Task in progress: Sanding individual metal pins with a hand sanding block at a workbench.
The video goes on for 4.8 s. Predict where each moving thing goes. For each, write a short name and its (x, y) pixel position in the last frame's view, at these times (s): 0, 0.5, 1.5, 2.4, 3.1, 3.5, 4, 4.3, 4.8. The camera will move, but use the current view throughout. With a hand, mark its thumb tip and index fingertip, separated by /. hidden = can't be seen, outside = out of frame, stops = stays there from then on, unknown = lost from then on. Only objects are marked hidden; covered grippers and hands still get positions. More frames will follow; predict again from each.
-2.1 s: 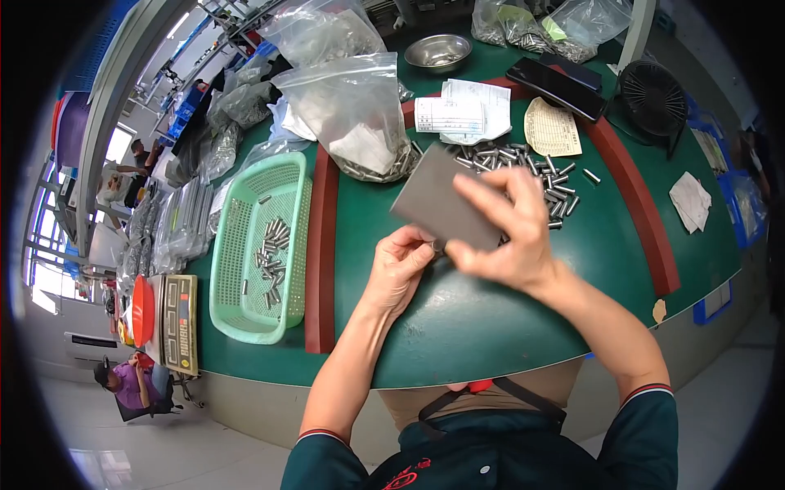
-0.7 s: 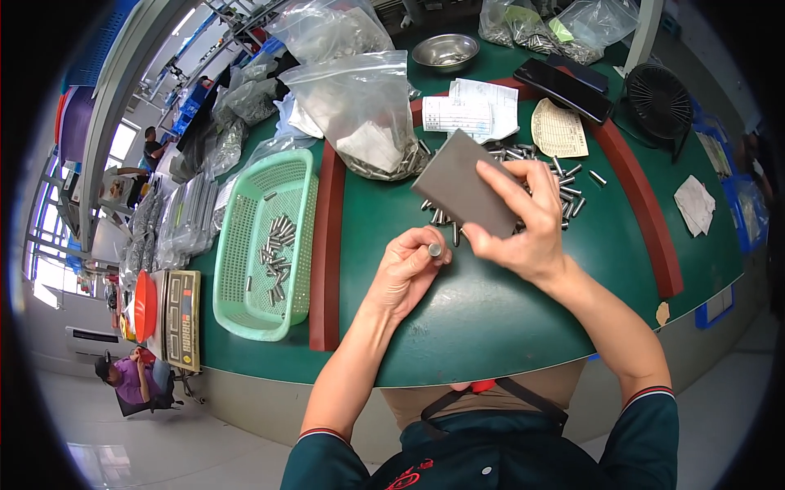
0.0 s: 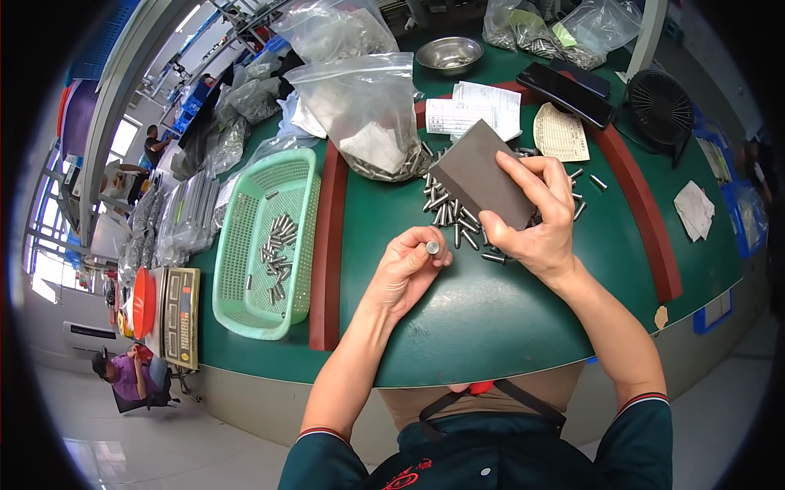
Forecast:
gray sanding block: (488, 178) (421, 281) (493, 179) (467, 193) (449, 241) (445, 259) (485, 208) (489, 206) (491, 211)
small metal pin: (432, 247) (431, 246) (428, 242) (445, 248) hidden hidden (410, 262) (402, 254) (400, 258)
left hand: (424, 249)/(432, 252) (437, 260)/(439, 239) (419, 244)/(428, 245) (434, 252)/(437, 235) (405, 254)/(410, 238) (422, 271)/(425, 258) (398, 257)/(403, 247) (390, 252)/(401, 247) (391, 262)/(391, 252)
right hand: (482, 218)/(497, 159) (437, 304)/(425, 242) (485, 213)/(499, 159) (458, 254)/(462, 192) (445, 287)/(448, 218) (446, 287)/(450, 215) (472, 253)/(484, 190) (475, 249)/(489, 185) (479, 253)/(491, 196)

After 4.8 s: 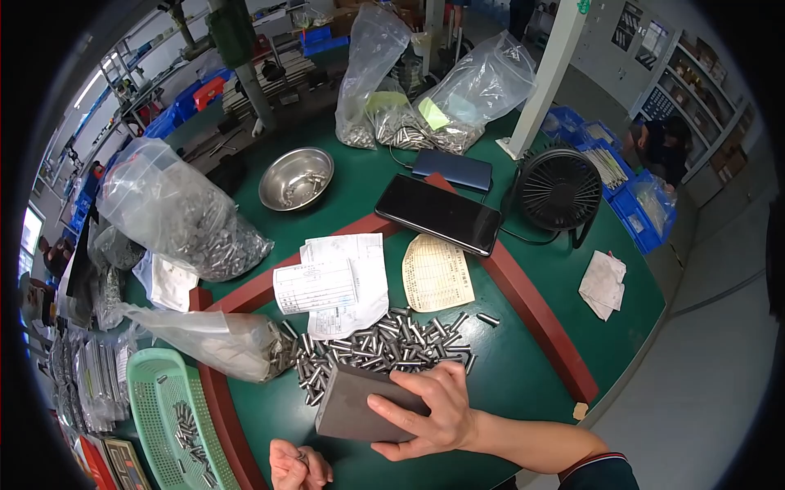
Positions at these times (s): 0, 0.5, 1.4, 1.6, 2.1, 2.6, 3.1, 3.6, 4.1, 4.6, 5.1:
gray sanding block: (370, 405) (379, 368) (376, 362) (374, 364) (366, 392) (350, 419) (380, 362) (379, 357) (380, 356) (382, 351) (390, 348)
small metal pin: (300, 457) (302, 425) (305, 432) (307, 431) (326, 432) (329, 438) (314, 434) (300, 432) (291, 421) (193, 481) hidden
left hand: (294, 468)/(290, 450) (302, 434)/(290, 423) (299, 439)/(291, 428) (302, 438)/(292, 427) (317, 443)/(290, 405) (321, 445)/(294, 404) (310, 443)/(290, 407) (287, 429)/(292, 416) (278, 421)/(289, 416) (181, 482)/(178, 473) (241, 462)/(233, 457)
right hand: (370, 442)/(365, 400) (383, 403)/(376, 363) (379, 392)/(374, 352) (380, 393)/(373, 354) (376, 429)/(353, 402) (378, 435)/(351, 406) (384, 390)/(382, 346) (385, 384)/(383, 339) (387, 385)/(382, 340) (388, 382)/(384, 338) (389, 377)/(391, 331)

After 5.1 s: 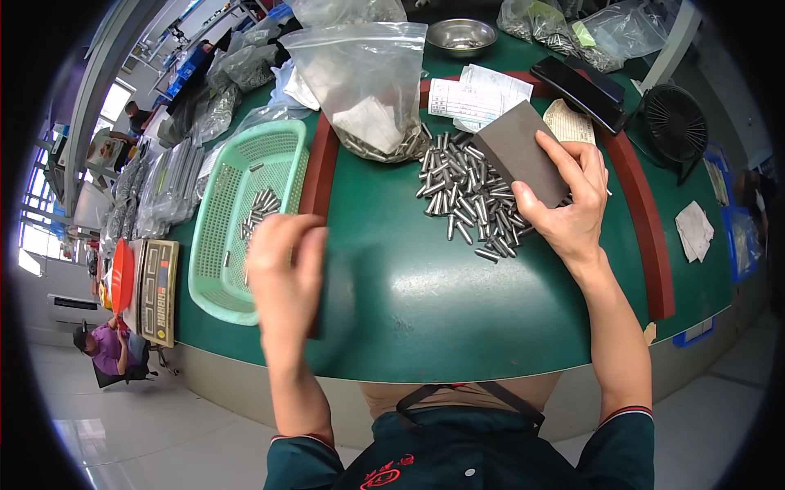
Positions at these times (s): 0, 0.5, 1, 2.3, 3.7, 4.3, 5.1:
gray sanding block: (525, 157) (516, 157) (511, 161) (485, 183) (492, 172) (495, 166) (487, 173)
small metal pin: hidden hidden (426, 195) (432, 207) (446, 223) (448, 226) (444, 229)
left hand: (309, 237)/(304, 227) (417, 199)/(410, 191) (416, 205)/(411, 202) (420, 210)/(432, 201) (427, 226)/(438, 217) (429, 226)/(444, 225) (432, 224)/(447, 240)
right hand: (512, 191)/(533, 138) (507, 193)/(527, 141) (502, 198)/(521, 145) (479, 234)/(491, 170) (471, 233)/(490, 166) (483, 214)/(501, 152) (476, 224)/(494, 159)

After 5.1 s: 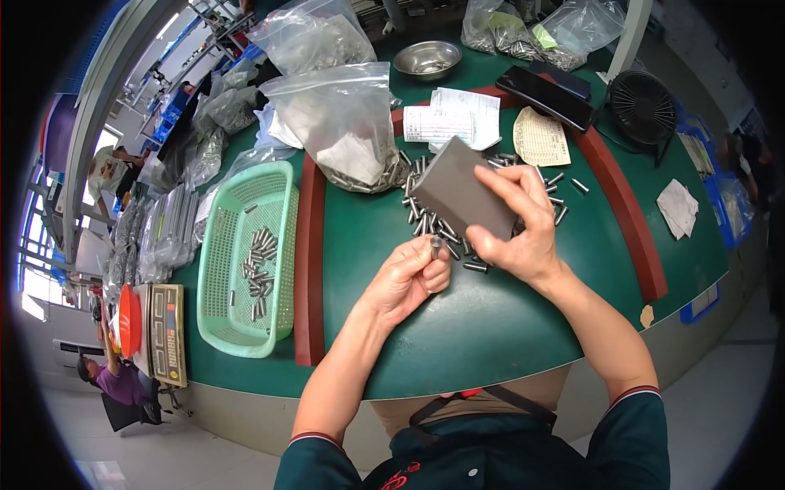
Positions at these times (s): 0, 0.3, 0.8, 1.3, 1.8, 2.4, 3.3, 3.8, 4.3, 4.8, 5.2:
gray sanding block: (466, 191) (465, 191) (454, 207) (427, 267) (452, 212) (443, 233) (484, 174) stops
small metal pin: (435, 246) (429, 248) (442, 279) hidden hidden hidden (427, 246) (425, 237) stops
left hand: (424, 243)/(439, 256) (424, 243)/(427, 264) (443, 266)/(434, 292) (423, 249)/(424, 234) (414, 237)/(420, 232) (392, 229)/(405, 226) (411, 233)/(427, 249) (418, 231)/(429, 247) (412, 231)/(423, 237) (414, 234)/(429, 219) (415, 234)/(430, 215)
right hand: (463, 238)/(471, 178) (461, 239)/(462, 179) (461, 246)/(462, 187) (446, 289)/(438, 226) (454, 261)/(457, 195) (451, 277)/(449, 211) (478, 216)/(495, 157) stops

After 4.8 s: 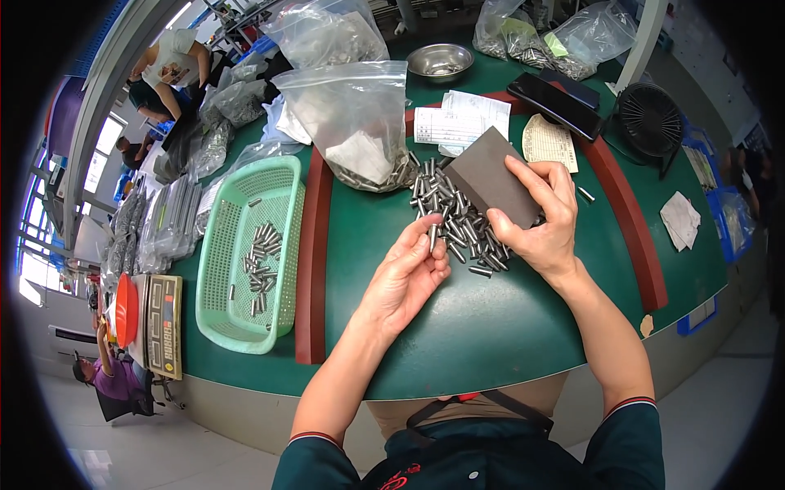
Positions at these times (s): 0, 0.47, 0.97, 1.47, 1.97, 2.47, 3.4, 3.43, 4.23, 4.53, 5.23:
gray sanding block: (495, 180) (494, 181) (494, 181) (490, 195) (441, 272) (493, 192) (465, 230) (482, 208) (495, 190) (458, 249) (505, 183)
small metal pin: (433, 236) (433, 238) (434, 238) (411, 227) (417, 224) (422, 231) (408, 224) stops
left hand: (422, 236)/(437, 221) (423, 236)/(438, 218) (422, 233)/(432, 222) (399, 223)/(402, 211) (405, 225)/(409, 211) (410, 231)/(416, 217) (397, 224)/(401, 209) (396, 225)/(401, 210) (398, 224)/(403, 209) (397, 221)/(401, 207) (396, 228)/(402, 209)
right hand: (489, 217)/(504, 162) (489, 218)/(504, 163) (489, 218)/(504, 162) (487, 233)/(497, 176) (450, 314)/(437, 258) (490, 229)/(498, 174) (477, 274)/(468, 213) (487, 250)/(484, 190) (493, 225)/(503, 170) (470, 280)/(461, 221) (500, 215)/(514, 162)

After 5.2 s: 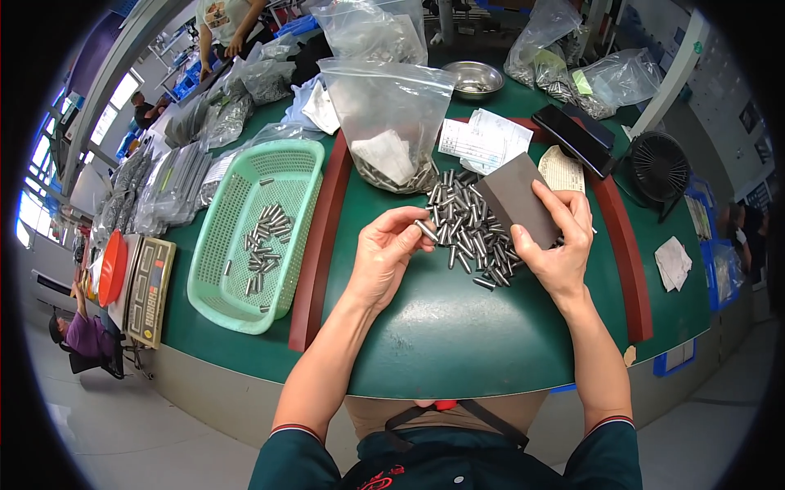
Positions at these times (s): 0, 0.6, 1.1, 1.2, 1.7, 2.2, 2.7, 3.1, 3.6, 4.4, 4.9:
small metal pin: (426, 230) (430, 235) (423, 225) (421, 215) (424, 216) (427, 220) (426, 218) (433, 228) (444, 239) (402, 217) hidden
left hand: (414, 230)/(422, 213) (418, 230)/(427, 213) (411, 224)/(423, 210) (407, 220)/(424, 213) (407, 221)/(426, 219) (415, 225)/(431, 218) (412, 224)/(430, 219) (422, 233)/(433, 220) (434, 246)/(444, 234) (401, 221)/(406, 223) (276, 210)/(262, 200)

